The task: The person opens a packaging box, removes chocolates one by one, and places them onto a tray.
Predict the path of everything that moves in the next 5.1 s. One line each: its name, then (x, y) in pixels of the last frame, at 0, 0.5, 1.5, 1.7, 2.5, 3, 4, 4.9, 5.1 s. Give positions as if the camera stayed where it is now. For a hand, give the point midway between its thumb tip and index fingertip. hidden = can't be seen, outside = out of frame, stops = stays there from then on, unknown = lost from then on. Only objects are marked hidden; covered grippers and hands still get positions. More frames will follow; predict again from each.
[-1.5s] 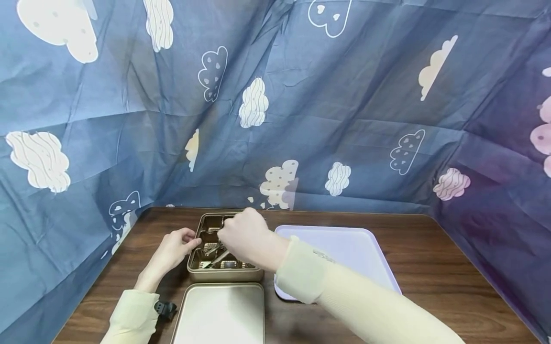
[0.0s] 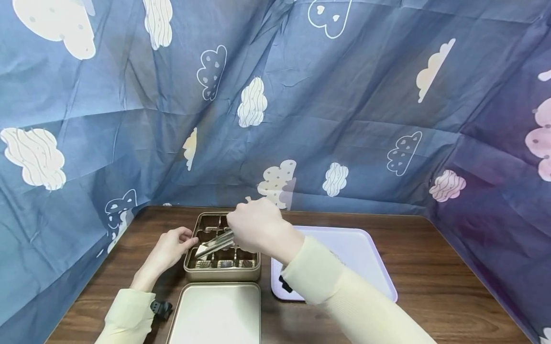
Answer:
metal tongs: (222, 241) (256, 250) (324, 279) (322, 282) (320, 287) (325, 282) (281, 232) (243, 219) (239, 221)
square white chocolate: (201, 250) (220, 254) (288, 276) (288, 282) stops
right hand: (250, 235) (288, 255) (350, 289) (349, 289) (347, 295) (346, 287) (304, 236) (267, 214) (260, 213)

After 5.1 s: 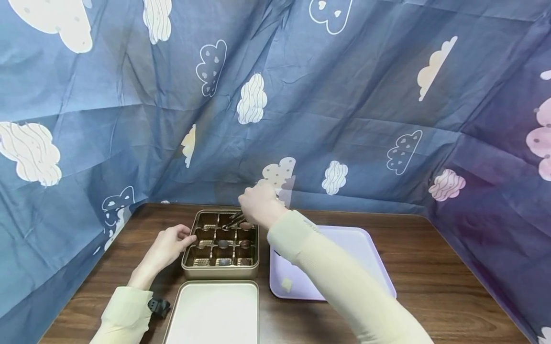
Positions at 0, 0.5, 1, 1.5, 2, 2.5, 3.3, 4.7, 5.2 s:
metal tongs: (238, 219) (235, 221) (240, 215) (246, 203) (286, 210) (329, 224) (342, 240) (327, 237) (308, 239)
heart-shaped dark chocolate: (226, 227) (226, 227) (225, 226) (225, 210) (259, 216) (298, 226) (314, 240) stops
right hand: (259, 211) (254, 217) (260, 207) (267, 201) (309, 215) (349, 227) (361, 246) (345, 243) (326, 249)

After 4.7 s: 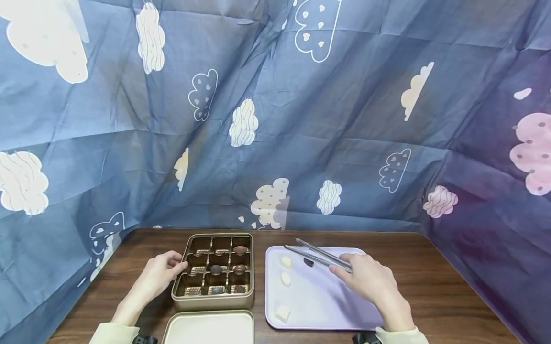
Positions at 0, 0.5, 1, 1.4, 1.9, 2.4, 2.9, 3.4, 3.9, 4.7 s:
metal tongs: (323, 257) (303, 259) (272, 264) (249, 261) (235, 259) (225, 261) (233, 249) (259, 252) (308, 269) (348, 279)
oval dark chocolate: (216, 269) (216, 269) (216, 269) (216, 269) (216, 269) (214, 268) (211, 254) (223, 250) (270, 262) (313, 271)
right hand: (341, 263) (321, 270) (296, 275) (276, 265) (258, 254) (245, 248) (257, 248) (283, 254) (332, 279) (369, 286)

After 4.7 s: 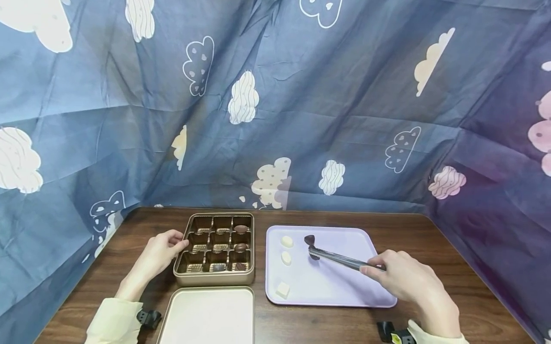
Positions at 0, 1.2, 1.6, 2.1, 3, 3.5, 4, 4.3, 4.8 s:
metal tongs: (349, 262) (345, 262) (326, 242) (272, 250) (229, 256) (225, 259) (227, 255) (239, 246) (266, 241)
square dark chocolate: (218, 268) (218, 268) (218, 268) (218, 268) (218, 268) (217, 267) (216, 265) (219, 258) (231, 248)
right hand: (370, 269) (366, 266) (346, 252) (299, 256) (253, 241) (241, 243) (250, 242) (264, 243) (297, 247)

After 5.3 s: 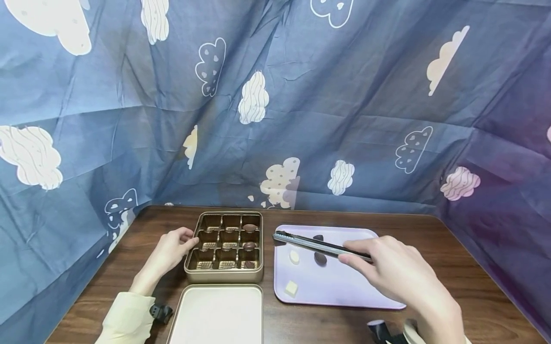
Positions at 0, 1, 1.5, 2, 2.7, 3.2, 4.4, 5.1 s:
metal tongs: (325, 247) (358, 286) (363, 289) (361, 289) (366, 269) (324, 260) (262, 218) (259, 225)
square dark chocolate: (280, 239) (324, 282) (328, 286) (326, 286) (331, 284) stops
right hand: (347, 258) (385, 294) (388, 295) (388, 295) (394, 276) (352, 273) (286, 207) (279, 215)

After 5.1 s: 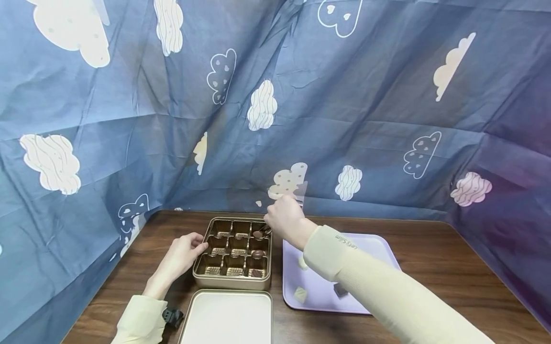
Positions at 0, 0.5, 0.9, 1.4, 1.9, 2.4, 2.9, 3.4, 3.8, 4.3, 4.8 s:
metal tongs: (268, 229) (277, 219) (298, 211) (356, 238) (386, 248) (396, 261) (393, 259) (393, 252) (379, 238) (337, 240) (306, 246)
oval milk chocolate: (258, 234) (260, 226) (264, 210) (319, 223) (355, 232) (364, 245) (361, 248) (361, 249) (361, 249) (361, 249) hidden
right hand: (288, 219) (301, 213) (323, 216) (380, 243) (418, 259) (422, 269) (418, 266) (419, 260) (404, 249) (364, 248) (332, 252)

